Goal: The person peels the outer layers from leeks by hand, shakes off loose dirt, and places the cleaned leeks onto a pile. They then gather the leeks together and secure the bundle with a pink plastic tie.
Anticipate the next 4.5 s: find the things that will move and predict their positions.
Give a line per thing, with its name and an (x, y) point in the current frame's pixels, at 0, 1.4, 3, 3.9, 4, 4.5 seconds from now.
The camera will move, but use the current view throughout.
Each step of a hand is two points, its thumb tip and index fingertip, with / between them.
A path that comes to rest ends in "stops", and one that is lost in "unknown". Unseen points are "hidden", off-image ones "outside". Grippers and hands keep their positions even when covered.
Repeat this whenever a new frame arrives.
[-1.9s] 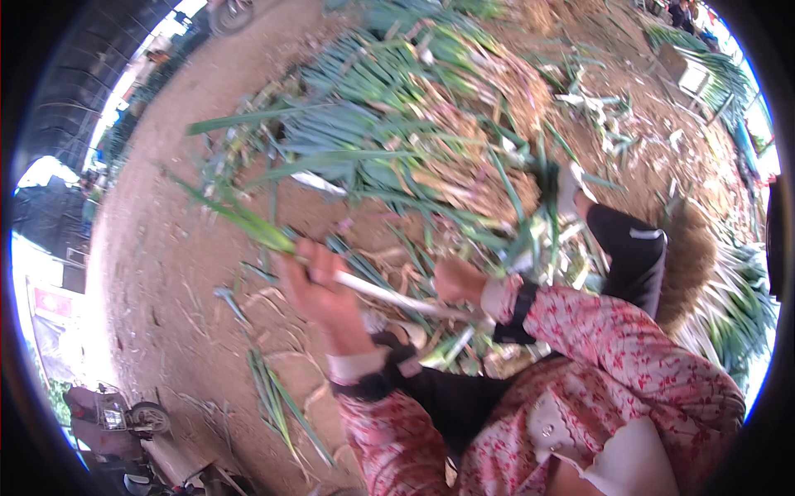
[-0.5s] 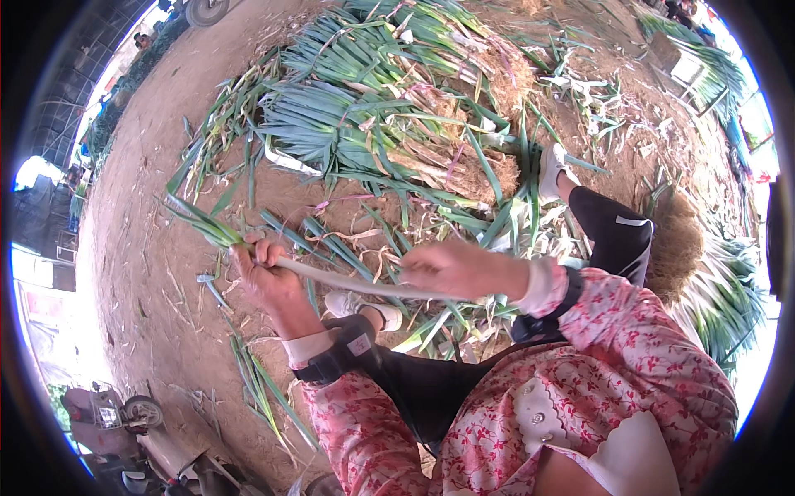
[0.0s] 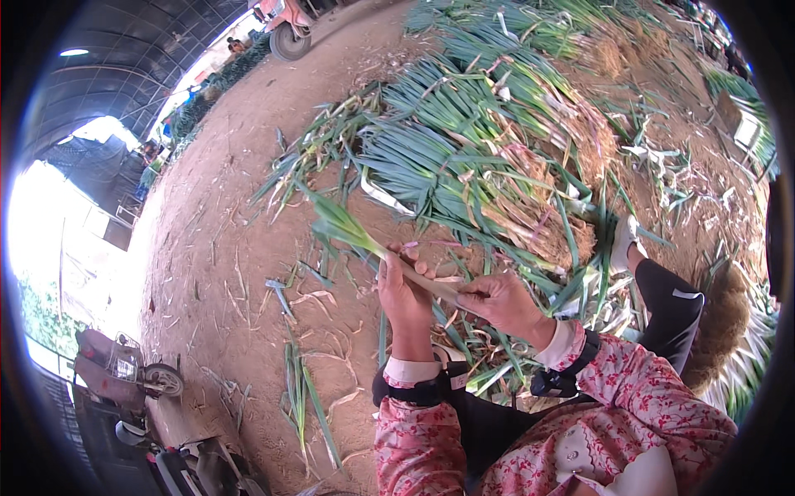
peeled leek: (410, 273) (421, 290) (472, 287) (472, 294) (505, 289) (740, 352)
left hand: (385, 254)/(394, 248) (356, 255)/(362, 246) (396, 230)/(413, 233) (430, 240)/(436, 246) (426, 248)/(437, 252) (478, 285)/(484, 295)
right hand: (461, 301)/(462, 303) (534, 306)/(535, 293) (501, 317)/(504, 296) (508, 326)/(513, 315) (519, 310)/(525, 299) unknown

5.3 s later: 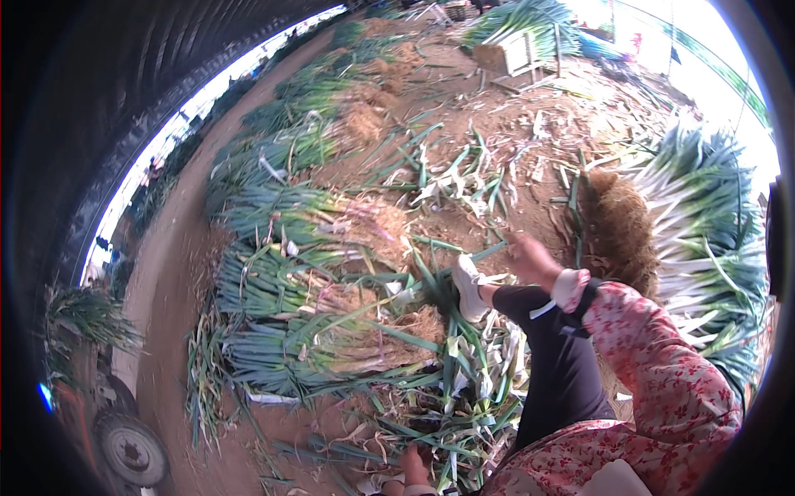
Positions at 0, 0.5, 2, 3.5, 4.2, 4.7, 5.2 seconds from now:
large handful of leek leaves and peels: (460, 403) (465, 395) (228, 356) hidden hidden hidden hidden
pink plastic tie: (329, 407) (329, 407) (329, 407) (329, 407) (357, 445) (386, 410) hidden
left hand: (413, 443)/(419, 444) (443, 443)/(434, 454) (178, 453)/(179, 444) outside/(339, 489) (375, 463)/(386, 452) (312, 493)/(321, 487) (324, 456)/(329, 455)
right hand: (504, 256)/(507, 239) (473, 339)/(494, 320) (220, 291)/(220, 285) (459, 439)/(455, 433) (385, 434)/(387, 433) (419, 401)/(425, 398) (452, 359)/(452, 353)

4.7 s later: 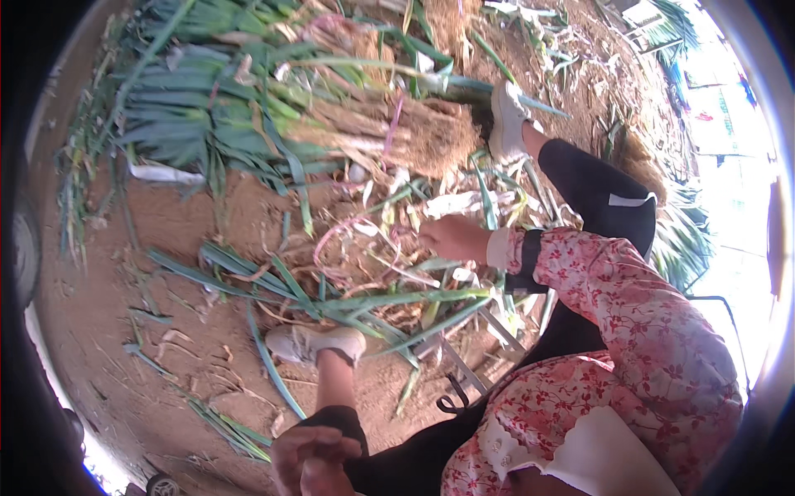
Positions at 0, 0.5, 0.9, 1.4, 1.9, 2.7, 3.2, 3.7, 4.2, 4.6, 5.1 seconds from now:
small handful of leek leaves and peels: (373, 301) (373, 301) (373, 301) (373, 301) (390, 332) (265, 294) hidden hidden hidden hidden hidden
left hand: (313, 464)/(309, 432) (303, 353)/(305, 342) (330, 298)/(327, 292) (379, 335)/(358, 344) (368, 313)/(363, 317) (174, 298)/(173, 289) (168, 375)/(143, 347) (504, 359)/(492, 340) (552, 280)/(540, 284) (437, 231)/(435, 224) (391, 220)/(390, 221)
right hand: (425, 241)/(428, 239) (532, 210)/(526, 200) (710, 108)/(702, 104) (494, 201)/(509, 199) (418, 271)/(422, 266) (427, 258)/(434, 263) (442, 264)/(447, 264) (469, 260)/(471, 254) (459, 257)/(464, 252) (439, 154)/(441, 141) (391, 132)/(401, 98)

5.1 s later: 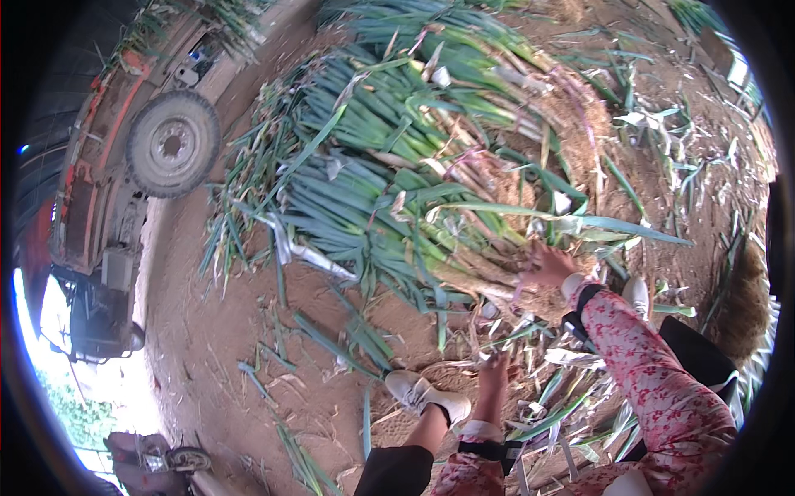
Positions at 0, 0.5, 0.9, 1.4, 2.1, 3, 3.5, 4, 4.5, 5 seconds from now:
bundle of unpeeled leeks: (429, 242) (417, 254) (425, 252) (421, 257) (400, 262) (438, 252) (435, 239) (417, 248) (423, 263) (433, 267)
pink plastic tie: (519, 288) (499, 328) (504, 328) (503, 329) (493, 358) (513, 347) (530, 351) (538, 359) (554, 365) (566, 370)
left hand: (508, 354)/(507, 354) (517, 348)/(494, 333) (511, 350)/(483, 340) (505, 352)/(487, 346) (479, 356)/(468, 378) (506, 366)/(461, 338) (517, 348)/(498, 332) (520, 358)/(502, 351) (562, 350)/(523, 337) (558, 368)/(542, 366)
right hand: (523, 277)/(538, 239) (515, 314)/(526, 283) (528, 316)/(531, 305) (517, 312)/(526, 321) (545, 319)/(524, 316) unknown

